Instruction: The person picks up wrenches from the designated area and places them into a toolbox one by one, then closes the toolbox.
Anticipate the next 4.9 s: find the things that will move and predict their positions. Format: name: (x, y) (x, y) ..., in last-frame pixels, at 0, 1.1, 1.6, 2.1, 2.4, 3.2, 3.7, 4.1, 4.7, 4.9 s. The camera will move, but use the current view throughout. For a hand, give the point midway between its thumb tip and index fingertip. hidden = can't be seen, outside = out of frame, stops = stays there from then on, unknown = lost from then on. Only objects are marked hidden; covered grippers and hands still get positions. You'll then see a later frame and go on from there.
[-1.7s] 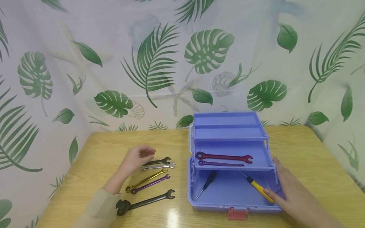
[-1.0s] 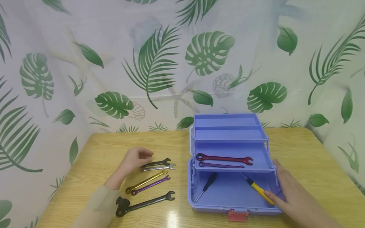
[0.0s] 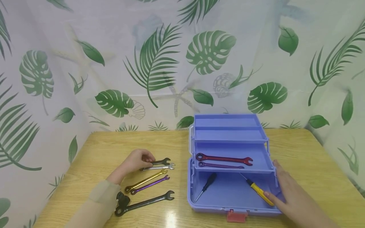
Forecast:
black combination wrench: (148, 165) (147, 163) (147, 162) (146, 160) (146, 158) (152, 152) (162, 149) (174, 149) (192, 150) (198, 150)
left hand: (162, 159) (162, 159) (162, 158) (162, 155) (162, 153) (169, 148) (179, 145) (190, 146) (207, 147) (212, 147)

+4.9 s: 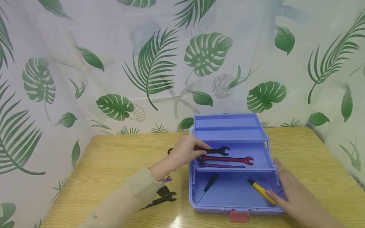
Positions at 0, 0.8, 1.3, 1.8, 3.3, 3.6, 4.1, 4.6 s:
black combination wrench: (198, 151) (223, 153) (227, 156) stops
left hand: (212, 148) (233, 150) (236, 152) (235, 155) (226, 150) (223, 150) (211, 148) (196, 144)

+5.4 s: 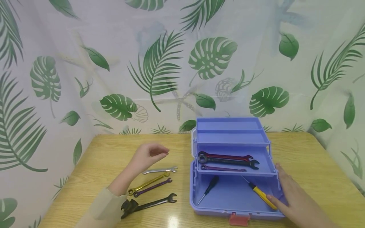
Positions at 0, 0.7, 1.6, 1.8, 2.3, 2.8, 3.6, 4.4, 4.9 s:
left hand: (174, 150) (165, 154) (165, 161) (166, 163) (165, 165) (165, 166) (165, 166) (165, 163) (166, 160)

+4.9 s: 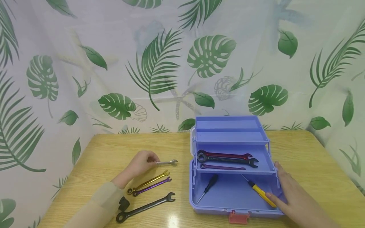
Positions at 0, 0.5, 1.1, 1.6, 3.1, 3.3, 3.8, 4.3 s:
silver combination wrench: (160, 163) (161, 157) (169, 152) (183, 153) (224, 159) (225, 160) stops
left hand: (165, 159) (166, 155) (173, 150) (185, 150) (220, 153) (221, 153) (222, 156) (222, 157)

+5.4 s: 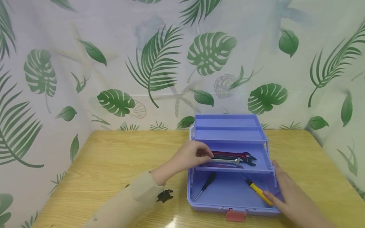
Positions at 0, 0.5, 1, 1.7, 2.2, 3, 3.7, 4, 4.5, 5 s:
left hand: (215, 155) (196, 154) (178, 154) (161, 157) (155, 161) (154, 171) (155, 174) stops

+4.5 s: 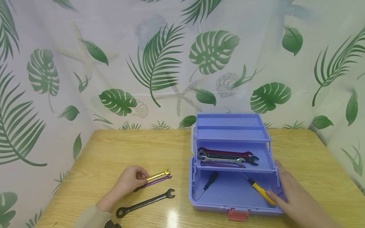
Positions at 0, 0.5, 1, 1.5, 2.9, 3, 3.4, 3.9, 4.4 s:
gold combination wrench: (150, 179) (150, 177) (149, 176) (150, 169) (183, 154) (187, 153) (201, 152) (217, 153) (227, 156)
left hand: (156, 175) (157, 174) (156, 172) (157, 165) (185, 151) (188, 151) (201, 149) (215, 149) (225, 151)

